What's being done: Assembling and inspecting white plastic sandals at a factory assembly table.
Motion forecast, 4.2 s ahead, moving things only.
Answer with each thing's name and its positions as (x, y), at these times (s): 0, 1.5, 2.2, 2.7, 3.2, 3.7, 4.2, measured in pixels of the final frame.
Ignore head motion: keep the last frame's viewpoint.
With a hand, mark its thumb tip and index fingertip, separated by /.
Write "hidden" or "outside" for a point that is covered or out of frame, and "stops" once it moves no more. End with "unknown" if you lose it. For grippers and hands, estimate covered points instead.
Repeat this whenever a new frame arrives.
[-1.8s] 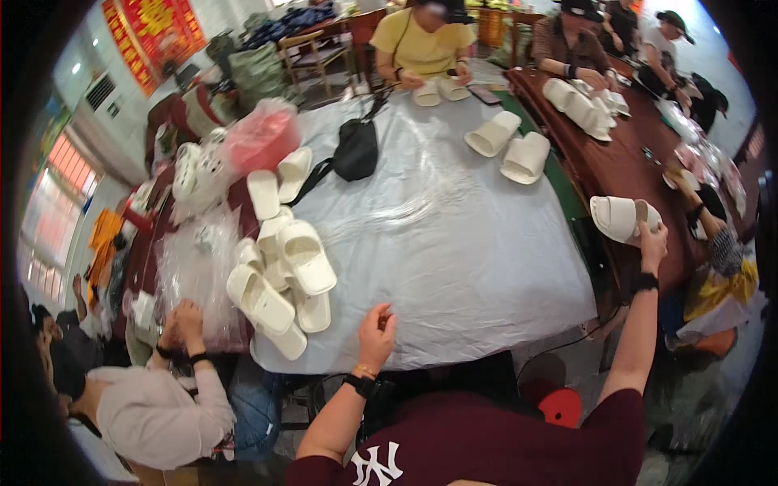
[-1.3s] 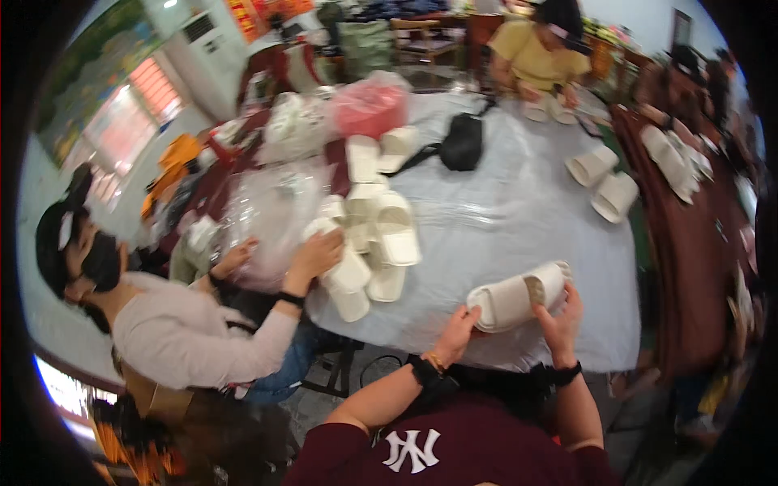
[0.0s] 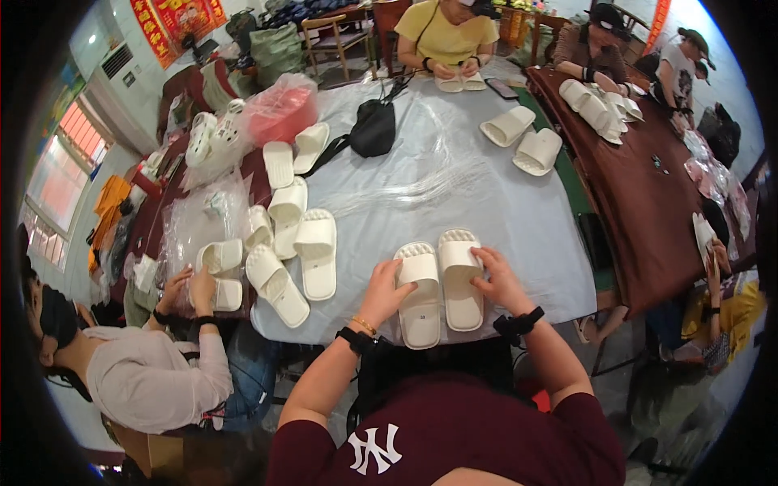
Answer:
thin clear plastic tie: hidden hidden (385, 188) (409, 205) (395, 205) (375, 220) (443, 297)
left hand: (415, 285)/(399, 261) (377, 202)/(374, 203) (364, 176)/(360, 175) (376, 226)/(371, 223) (361, 231)/(358, 229) (329, 251)/(329, 248) (428, 315)/(432, 307)
right hand: (478, 278)/(476, 251) (485, 277)/(480, 267) (488, 276)/(483, 267) (464, 222)/(453, 204) (433, 218)/(429, 197) (458, 187)/(457, 173) (460, 308)/(451, 293)

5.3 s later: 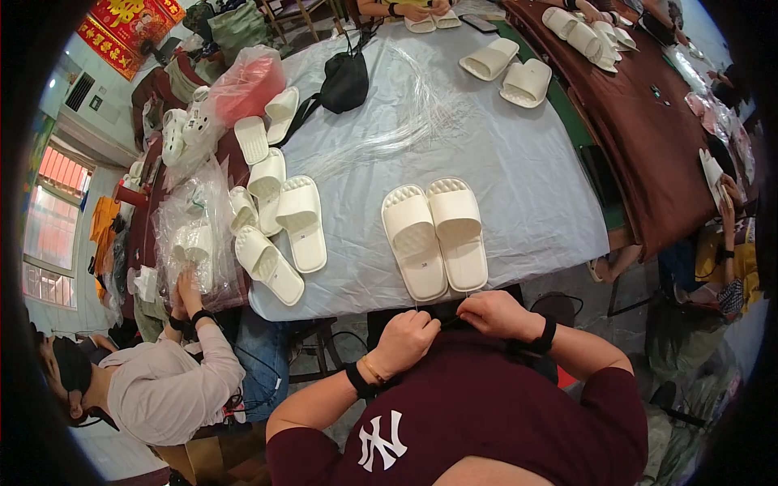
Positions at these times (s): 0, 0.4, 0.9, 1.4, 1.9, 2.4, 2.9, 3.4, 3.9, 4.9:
thin clear plastic tie: (449, 318) (448, 300) (446, 303) (450, 258) (433, 221) (424, 207) (428, 191) stops
left hand: (436, 333)/(434, 326) (434, 310)/(432, 305) (428, 315)/(428, 310) (429, 273)/(432, 267) (378, 219)/(371, 211) (381, 197)/(371, 189) (418, 192)/(417, 191) (423, 194)/(420, 193) stops
right hand: (464, 318)/(463, 314) (466, 302)/(466, 298) (464, 300)/(464, 296) (467, 261)/(461, 254) (491, 195)/(489, 189) (468, 177)/(469, 172) (440, 185)/(439, 181) (438, 188)/(440, 184) (439, 188)/(440, 185) (437, 196)/(436, 195)

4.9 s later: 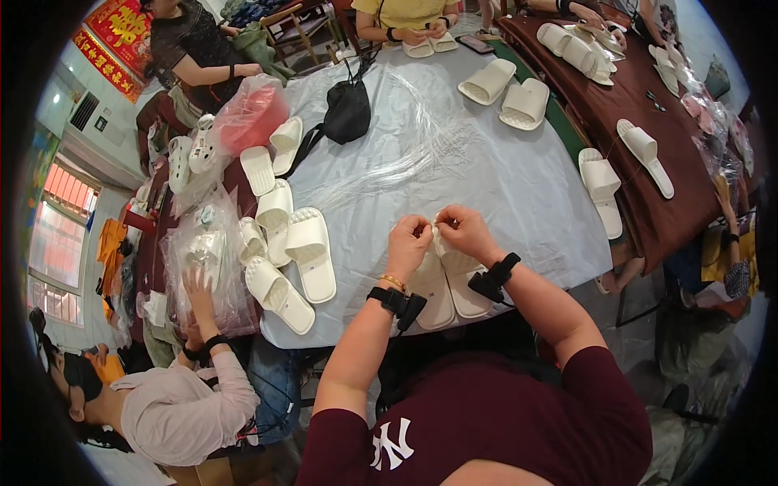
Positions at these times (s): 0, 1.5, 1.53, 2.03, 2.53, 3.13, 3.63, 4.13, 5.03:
white slide sandal: (601, 191) (597, 175) (602, 173) (614, 152) (461, 235) (410, 258) (417, 278) stops
white slide sandal: (646, 157) (646, 157) (646, 157) (653, 163) (511, 227) (459, 251) (459, 265) stops
left hand: (428, 227)/(427, 227) (254, 233)/(249, 221) (261, 234)/(256, 222) (299, 284)/(295, 271) (402, 288)/(394, 263) (409, 271)/(396, 238) (405, 280)/(408, 246) (419, 260)/(407, 228) (446, 183)/(444, 159)
right hand: (441, 225)/(440, 223) (597, 169)/(597, 166) (602, 168)/(606, 163) (621, 146)/(623, 141) (498, 231)/(492, 216) (477, 237)/(478, 208) (483, 244)/(469, 220) (471, 190)/(463, 180) (493, 247)/(484, 235)

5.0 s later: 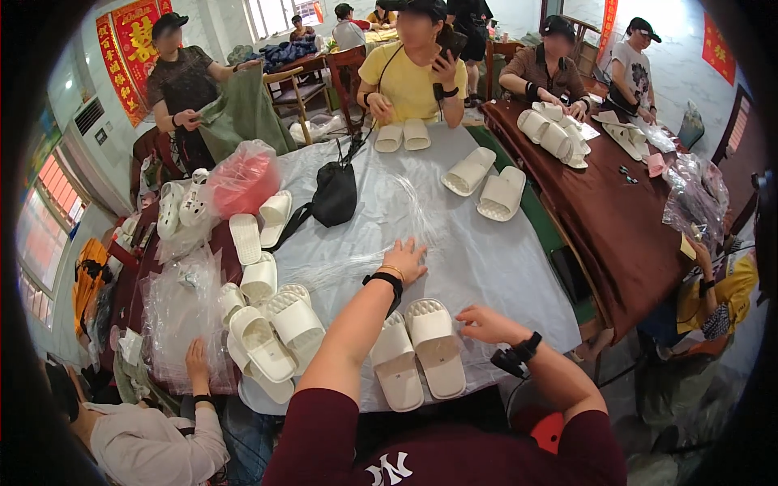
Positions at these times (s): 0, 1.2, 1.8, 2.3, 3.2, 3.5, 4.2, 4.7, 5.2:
thin clear plastic tie: hidden (485, 342) (431, 339) (413, 367) (420, 435) (415, 413) (417, 351) (408, 344) (412, 344)
left hand: (424, 270)/(423, 247) (470, 350)/(473, 336) (411, 346)/(412, 339) (391, 373)/(403, 369) (392, 404)/(392, 414) (385, 385)/(387, 397) (407, 382)/(401, 365) (367, 341)/(360, 334) (366, 322)/(355, 314)
right hand: (466, 331)/(458, 320) (524, 362)/(516, 354) (484, 353)/(472, 323) (429, 365)/(418, 336) (450, 423)/(452, 419) (446, 399)/(448, 396) (442, 348)/(437, 343) (448, 355)/(440, 341) (458, 358)/(452, 348)

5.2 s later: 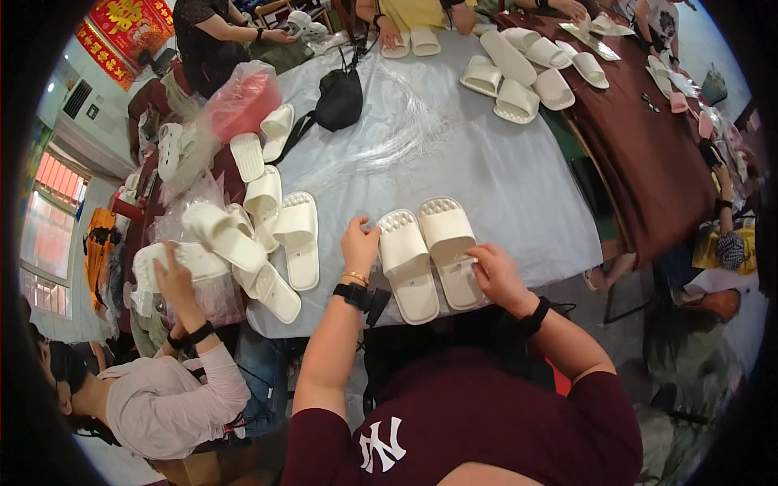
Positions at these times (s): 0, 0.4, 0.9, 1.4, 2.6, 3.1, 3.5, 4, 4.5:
thin clear plastic tie: (425, 250) (420, 255) (417, 253) (418, 244) (450, 223) (449, 201) (439, 201) (430, 207) (432, 208)
left hand: (376, 229)/(365, 221) (374, 228)/(365, 222) (372, 227)/(371, 226) (376, 205)/(377, 205) (441, 205)/(441, 203) (439, 211)/(440, 208) (432, 206)/(432, 203) (423, 213)/(423, 210) (424, 213)/(424, 212)
right hand: (475, 266)/(469, 253) (463, 287)/(453, 275) (452, 276)/(452, 272) (453, 265)/(452, 257) (460, 254)/(456, 239) (464, 193)/(457, 187) (459, 189)/(452, 188) (440, 208)/(434, 205) (439, 209)/(436, 206)

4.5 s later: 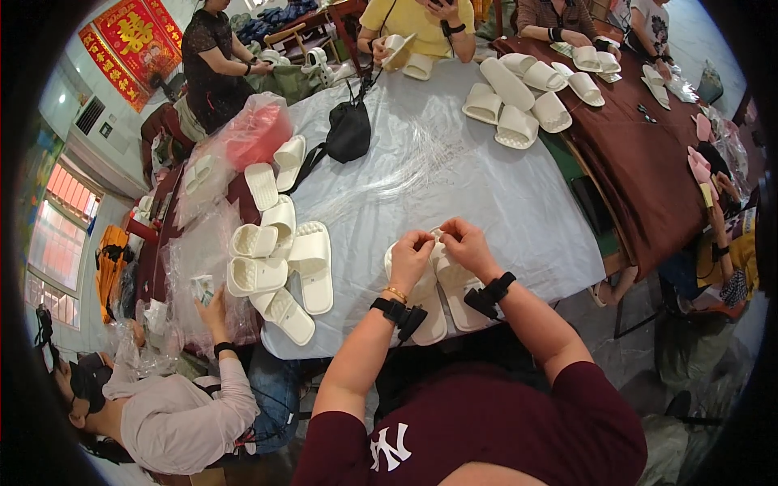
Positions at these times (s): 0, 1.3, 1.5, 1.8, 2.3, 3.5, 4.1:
white slide sandal: (421, 298) (421, 298) (421, 298) (421, 298) (421, 298) (307, 262) (259, 252)
white slide sandal: (459, 284) (459, 284) (459, 284) (459, 284) (459, 284) (349, 268) (295, 252)
left hand: (430, 240)/(430, 239) (437, 238)/(436, 234) (440, 239)/(437, 237) (441, 243)/(437, 242) (440, 243)/(434, 234) (326, 268)/(326, 270) (284, 278)/(275, 266)
right hand: (443, 235)/(441, 233) (445, 234)/(443, 230) (445, 236)/(444, 235) (447, 239)/(447, 239) (453, 234)/(450, 232) (476, 257)/(469, 256) (504, 197)/(500, 191)

